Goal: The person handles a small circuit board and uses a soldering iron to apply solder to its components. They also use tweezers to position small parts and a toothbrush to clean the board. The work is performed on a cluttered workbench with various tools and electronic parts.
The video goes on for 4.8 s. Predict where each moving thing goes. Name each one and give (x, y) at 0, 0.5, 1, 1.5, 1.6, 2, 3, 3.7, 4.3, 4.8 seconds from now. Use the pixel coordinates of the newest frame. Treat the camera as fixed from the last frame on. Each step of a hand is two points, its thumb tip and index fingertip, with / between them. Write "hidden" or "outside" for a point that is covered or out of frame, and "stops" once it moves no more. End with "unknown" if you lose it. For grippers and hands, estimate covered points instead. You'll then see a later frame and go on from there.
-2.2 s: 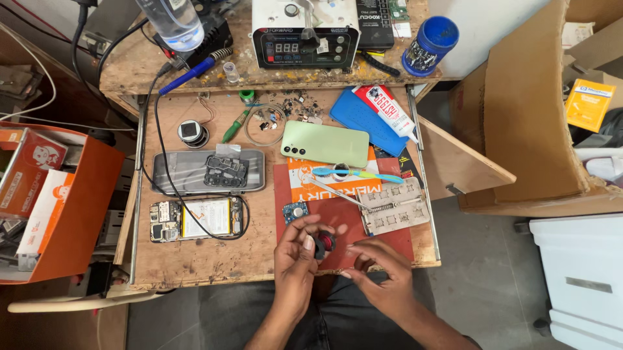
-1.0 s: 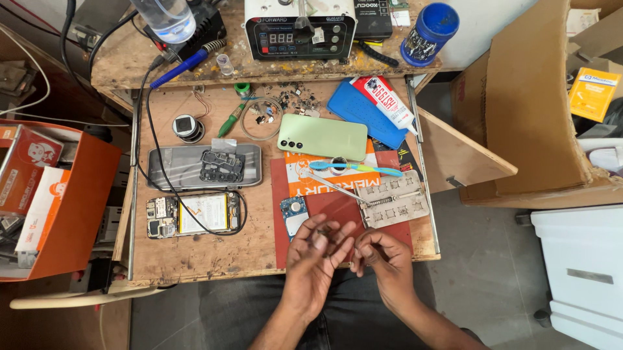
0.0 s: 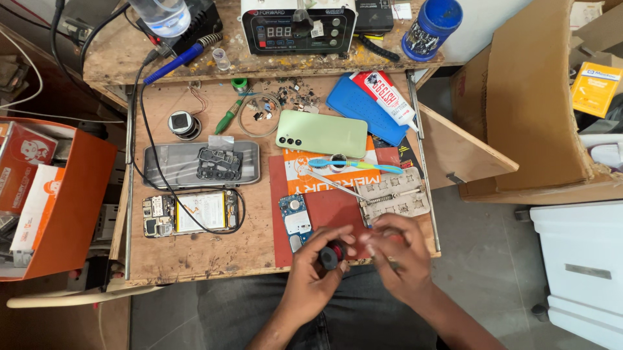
small black spool of red wire: (331, 256) (332, 258) (299, 249) (293, 257) (293, 260) (297, 265) (303, 270) (306, 271) (309, 272) (313, 274)
left hand: (345, 264)/(353, 228) (350, 266)/(353, 244) (325, 250)/(316, 249) (325, 257)/(312, 254) (322, 267)/(325, 249) (332, 276)/(327, 251) (332, 258)/(333, 253) (334, 261)/(336, 254) (339, 262)/(338, 256) (344, 267)/(345, 256)
right hand: (371, 243)/(367, 235) (362, 258)/(364, 253) (357, 265)/(357, 263) (361, 258)/(362, 257) (365, 252)/(364, 252) (361, 258)/(361, 255) (361, 256)/(363, 249) (354, 262)/(354, 254) (356, 259)/(355, 253) (352, 266)/(351, 259)

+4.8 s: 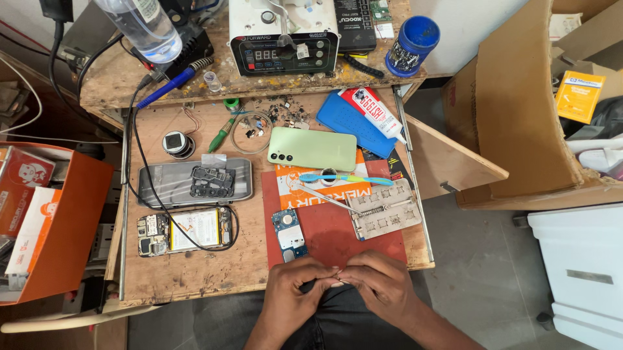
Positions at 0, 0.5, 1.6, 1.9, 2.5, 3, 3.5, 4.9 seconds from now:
small black spool of red wire: (306, 287) (303, 285) (302, 284) (301, 282) (305, 284) (279, 254) (268, 257) (270, 256)
metal tweezers: (327, 198) (327, 198) (327, 198) (327, 198) (327, 198) (324, 192) (389, 127) (392, 166)
blue plastic cup: (412, 47) (412, 47) (412, 47) (412, 47) (412, 47) (412, 47) (412, 47) (368, 184)
left hand: (335, 278)/(336, 268) (329, 280)/(328, 275) (331, 282)/(329, 276) (327, 277)/(327, 271) (332, 281)/(333, 277) (305, 248)/(305, 248) (292, 250)/(292, 248) (295, 250)/(294, 250)
right hand: (344, 277)/(342, 270) (344, 274)/(345, 269) (346, 273)/(345, 270) (348, 275)/(346, 263) (348, 275)/(345, 272) (341, 216)/(342, 200) (387, 140)/(393, 133) (368, 209)/(393, 144)

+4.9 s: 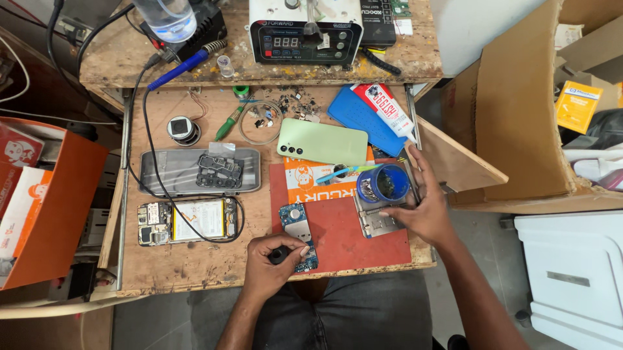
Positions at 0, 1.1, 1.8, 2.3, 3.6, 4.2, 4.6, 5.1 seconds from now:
small black spool of red wire: (278, 255) (280, 257) (281, 256) (302, 264) hidden hidden hidden hidden
metal tweezers: (413, 170) (415, 175) (446, 177) (404, 249) (370, 271) (364, 275) stops
left hand: (304, 250)/(303, 249) (306, 252)/(306, 249) (306, 251)/(306, 249) (321, 256)/(320, 251) (329, 263)/(325, 264) stops
right hand: (382, 212)/(413, 148) (412, 174)/(415, 170) (454, 175)/(455, 172) (427, 259)/(426, 253) (374, 276)/(373, 269) (367, 281)/(368, 273) stops

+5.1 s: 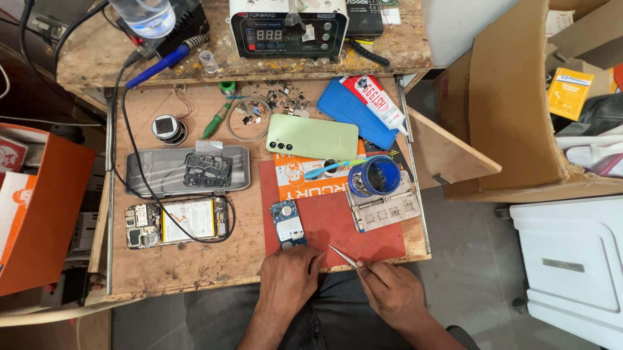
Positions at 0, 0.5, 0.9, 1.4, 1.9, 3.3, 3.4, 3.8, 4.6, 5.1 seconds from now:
metal tweezers: (355, 264) (348, 264) (352, 264) (345, 263) (347, 261) (347, 236) (339, 232) (316, 218) (307, 231) (307, 231)
blue and green toothbrush: (342, 165) (342, 165) (342, 165) (342, 165) (342, 165) (342, 165) (342, 165) (342, 162) (334, 144) (334, 144)
small round white pot: (330, 167) (330, 167) (330, 167) (330, 167) (330, 167) (330, 167) (330, 167) (330, 167) (332, 194) (339, 200)
right hand: (360, 272)/(359, 262) (363, 281)/(360, 264) (377, 279)/(363, 268) (358, 277)/(355, 265) (357, 278)/(357, 263) (352, 242)/(363, 242) (346, 238)/(358, 236) (328, 198)/(337, 177) (324, 200)/(329, 164) (330, 208)/(326, 169)

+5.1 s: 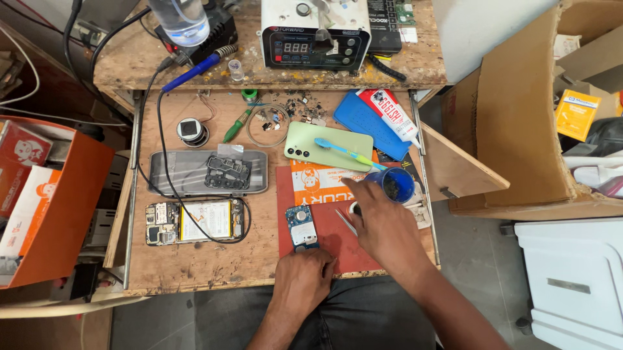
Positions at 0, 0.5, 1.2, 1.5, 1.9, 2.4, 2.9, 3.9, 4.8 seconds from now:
blue soldering iron: (197, 71) (186, 81) (339, 192) (441, 218) (405, 213) (399, 215) (398, 215) (445, 230) (408, 269)
right hand: (348, 216)/(346, 178) (211, 82)/(187, 63) (321, 188)/(326, 175) (434, 208)/(434, 207) (397, 205)/(400, 206) (389, 207)/(390, 207) (390, 207)/(392, 209) (447, 227)/(442, 221) (403, 268)/(405, 264)

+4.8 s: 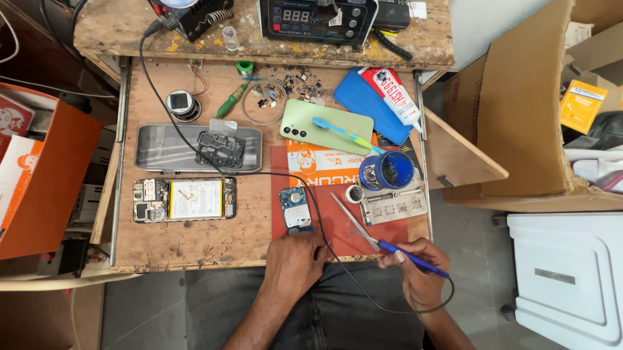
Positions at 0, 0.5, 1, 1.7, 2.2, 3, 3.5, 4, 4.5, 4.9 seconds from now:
blue soldering iron: (401, 254) (387, 262) (385, 261) (386, 267) (381, 269) (380, 272) (383, 272) (383, 271) (377, 274) (377, 274)
right hand: (395, 253)/(398, 248) (382, 257)/(386, 260) (380, 256)/(385, 259) (377, 263)/(381, 261) (370, 266)/(376, 263) (368, 268)/(376, 265) (370, 267)/(379, 263) (371, 268)/(379, 264) (366, 268)/(373, 264) (366, 268)/(373, 265)

